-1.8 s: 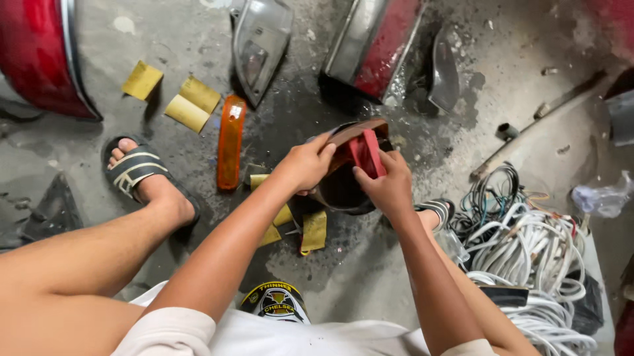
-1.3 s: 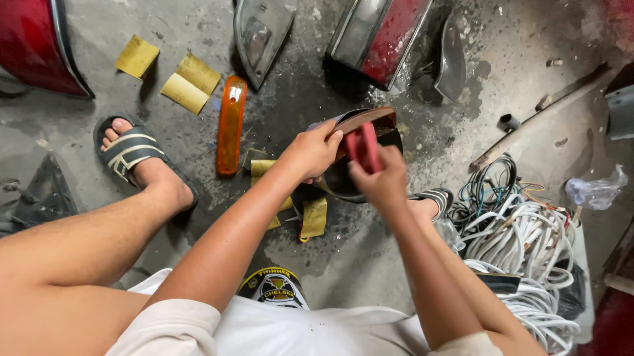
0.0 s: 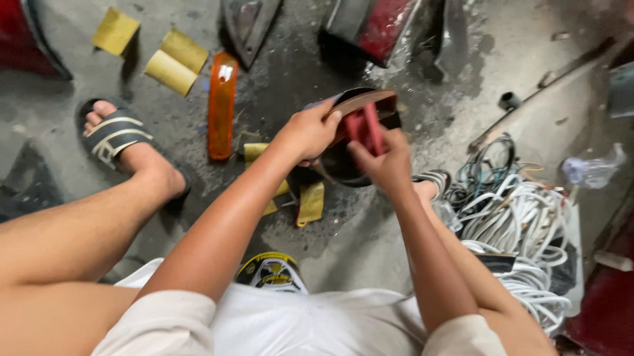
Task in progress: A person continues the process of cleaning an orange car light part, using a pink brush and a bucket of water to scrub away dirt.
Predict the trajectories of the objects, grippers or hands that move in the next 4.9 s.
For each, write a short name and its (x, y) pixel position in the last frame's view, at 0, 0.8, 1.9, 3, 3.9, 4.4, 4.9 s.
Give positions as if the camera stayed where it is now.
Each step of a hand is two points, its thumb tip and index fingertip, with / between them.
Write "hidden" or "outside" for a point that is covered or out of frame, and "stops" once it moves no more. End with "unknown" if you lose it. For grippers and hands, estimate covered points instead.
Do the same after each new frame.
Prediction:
orange car light lens: (352, 111) (350, 114) (349, 122) (353, 125) (361, 128) (364, 130) (365, 133)
pink scrub brush: (365, 131) (354, 142) (372, 137) (372, 146) (367, 155) (376, 151) (388, 147)
right hand: (352, 145)/(370, 138) (338, 161)/(358, 155) (356, 149)/(376, 142) (357, 158)/(376, 150) (350, 172)/(368, 160) (360, 165)/(379, 158) (373, 158)/(390, 150)

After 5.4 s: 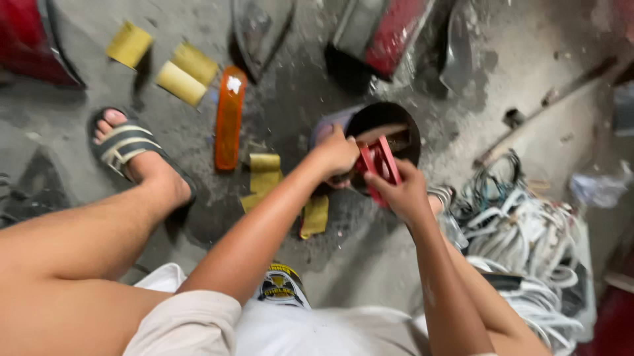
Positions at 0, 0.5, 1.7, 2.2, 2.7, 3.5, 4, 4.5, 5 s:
orange car light lens: (368, 141) (358, 130) (393, 105) (392, 125) (404, 152) (370, 123) (369, 118) (378, 143) (394, 160)
pink scrub brush: (379, 169) (444, 163) (395, 170) (437, 178) (465, 156) (358, 153) (390, 156) (457, 163) (470, 151)
left hand: (349, 156)/(348, 153) (342, 124)/(343, 131) (378, 115)/(378, 113) (376, 140)/(377, 119) (400, 155)/(394, 152) (351, 118)/(352, 130) (345, 102)/(353, 129) (355, 122)/(355, 141) (398, 139)/(391, 162)
right hand: (362, 178)/(379, 167) (452, 161)/(449, 149) (387, 173)/(388, 169) (416, 181)/(429, 164) (451, 160)/(471, 137) (344, 155)/(352, 136) (329, 163)/(335, 143) (442, 175)/(475, 148) (442, 166)/(486, 138)

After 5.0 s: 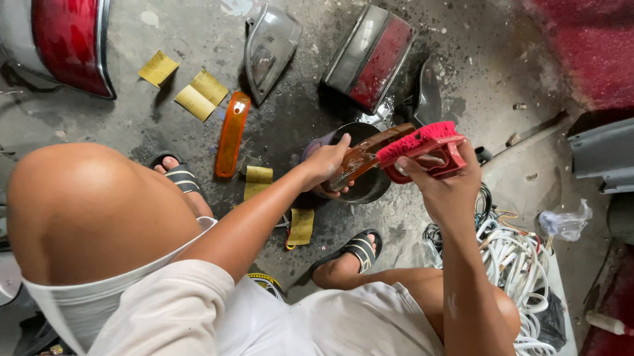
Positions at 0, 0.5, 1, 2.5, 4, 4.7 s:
orange car light lens: (365, 156) (360, 154) (366, 153) (356, 169) stops
pink scrub brush: (422, 151) (418, 148) (414, 162) (390, 157) (403, 161) (395, 160)
left hand: (365, 134)/(364, 162) (357, 143)/(354, 167) (355, 155)/(348, 150) (338, 190)/(340, 166) (340, 192)/(346, 163) (339, 191)/(345, 163)
right hand: (401, 163)/(433, 142) (398, 156)/(427, 138) (410, 156)/(413, 158) (374, 176)/(391, 155) (398, 158)/(401, 155) (381, 178)/(403, 162)

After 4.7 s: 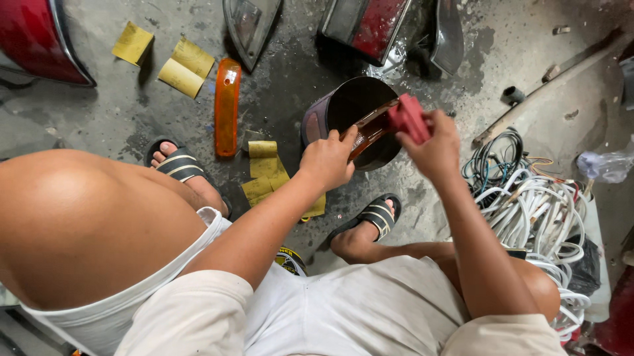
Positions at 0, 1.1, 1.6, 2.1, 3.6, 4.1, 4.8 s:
pink scrub brush: (409, 120) (398, 123) (404, 116) (389, 133) (404, 121) (394, 126) (401, 125)
right hand: (394, 142)/(419, 121) (385, 145)/(405, 124) (392, 135)/(414, 116) (381, 145)/(396, 128) (391, 137)/(415, 118) (383, 140)/(404, 120) (388, 142)/(414, 122)

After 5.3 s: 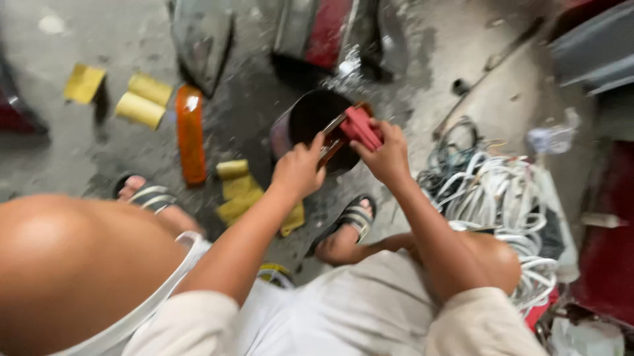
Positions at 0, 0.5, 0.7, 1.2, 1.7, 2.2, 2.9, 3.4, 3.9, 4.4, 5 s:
pink scrub brush: (362, 129) (365, 125) (359, 132) (364, 131) (371, 123) (367, 127) (372, 125) (367, 128) (377, 122) (363, 128) (363, 126)
right hand: (352, 145)/(371, 124) (356, 137)/(376, 117) (347, 148)/(366, 126) (355, 148)/(374, 126) (359, 136)/(381, 114) (357, 143)/(380, 122) (357, 144)/(376, 121) (356, 147)/(377, 124) (366, 138)/(386, 115) (353, 150)/(367, 124) (353, 147)/(367, 121)

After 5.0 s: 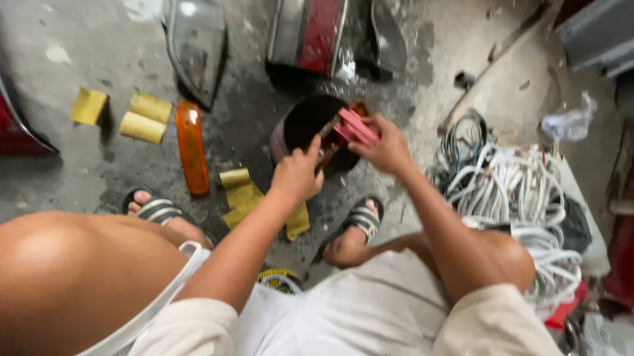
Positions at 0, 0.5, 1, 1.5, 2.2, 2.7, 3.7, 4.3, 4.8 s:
orange car light lens: (332, 138) (333, 139) (334, 141) (333, 140) (333, 139) (330, 144) (347, 115) (329, 135) (304, 155)
pink scrub brush: (357, 129) (366, 118) (357, 129) (347, 141) (345, 142) (442, 99) (471, 96) (450, 101) (379, 126)
left hand: (321, 173)/(317, 136) (321, 173)/(316, 136) (323, 174)/(319, 137) (320, 174)/(317, 138) (321, 173)/(316, 137) (307, 184)/(312, 146) (287, 126)/(329, 117) (287, 175)/(301, 130) (281, 190)/(281, 151)
right hand: (347, 151)/(360, 123) (358, 136)/(375, 113) (351, 150)/(367, 124) (337, 160)/(351, 134) (338, 159)/(351, 134) (443, 94)/(445, 90) (479, 91)/(473, 75) (454, 98)/(440, 88) (365, 140)/(381, 126)

